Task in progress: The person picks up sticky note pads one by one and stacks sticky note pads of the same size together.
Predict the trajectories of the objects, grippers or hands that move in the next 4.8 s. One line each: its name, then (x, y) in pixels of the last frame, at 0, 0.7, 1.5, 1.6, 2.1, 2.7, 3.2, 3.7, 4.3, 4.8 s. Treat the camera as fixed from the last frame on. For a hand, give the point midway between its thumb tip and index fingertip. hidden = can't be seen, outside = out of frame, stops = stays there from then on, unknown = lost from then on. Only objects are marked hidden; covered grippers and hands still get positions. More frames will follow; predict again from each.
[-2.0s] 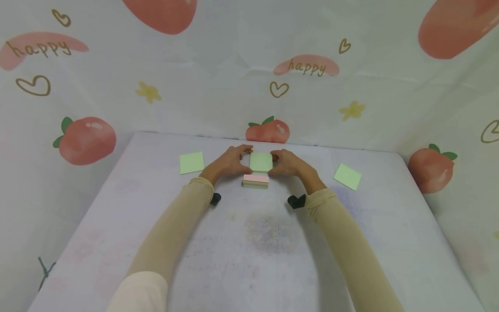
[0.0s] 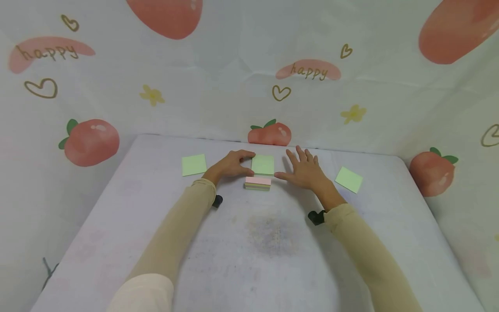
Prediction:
green sticky note pad: (349, 179) (349, 179) (349, 179) (349, 179) (347, 179) (343, 180) (341, 183) (334, 178) (312, 166) (294, 160)
right hand: (281, 162) (311, 166) (344, 177) (347, 178) (350, 179) (347, 182) (344, 184) (335, 179) (313, 169) (295, 161)

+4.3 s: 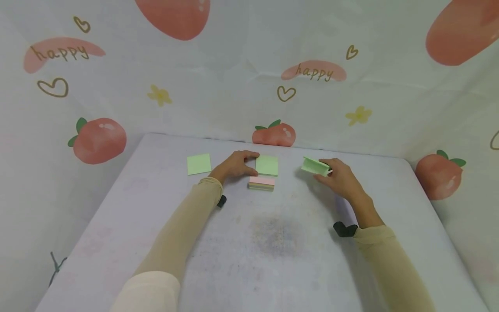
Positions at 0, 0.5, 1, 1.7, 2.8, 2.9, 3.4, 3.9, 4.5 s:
green sticky note pad: (317, 166) (299, 161) (289, 160) (274, 164) (270, 165) stops
right hand: (317, 169) (300, 162) (289, 161) (273, 165) (276, 166) (275, 166) stops

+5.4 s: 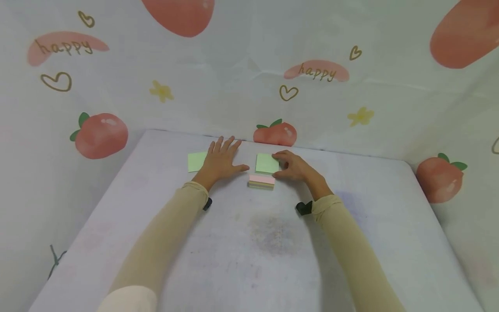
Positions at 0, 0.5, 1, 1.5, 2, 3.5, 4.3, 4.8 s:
green sticky note pad: (199, 161) (199, 161) (199, 161) (201, 161) (202, 160) (210, 151) (233, 150) (244, 151)
left hand: (241, 153) (216, 150) (202, 156) (199, 157) (199, 160) (208, 150) (226, 145) (241, 149)

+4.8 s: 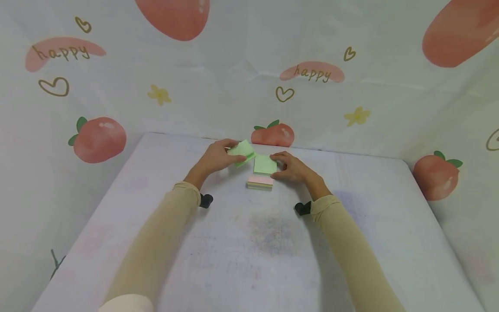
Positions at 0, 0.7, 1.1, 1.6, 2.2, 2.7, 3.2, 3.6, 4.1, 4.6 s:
green sticky note pad: (242, 153) (253, 153) (256, 159) (259, 162) (261, 163) (263, 163) stops
left hand: (239, 150) (251, 153) (254, 158) (254, 161) stops

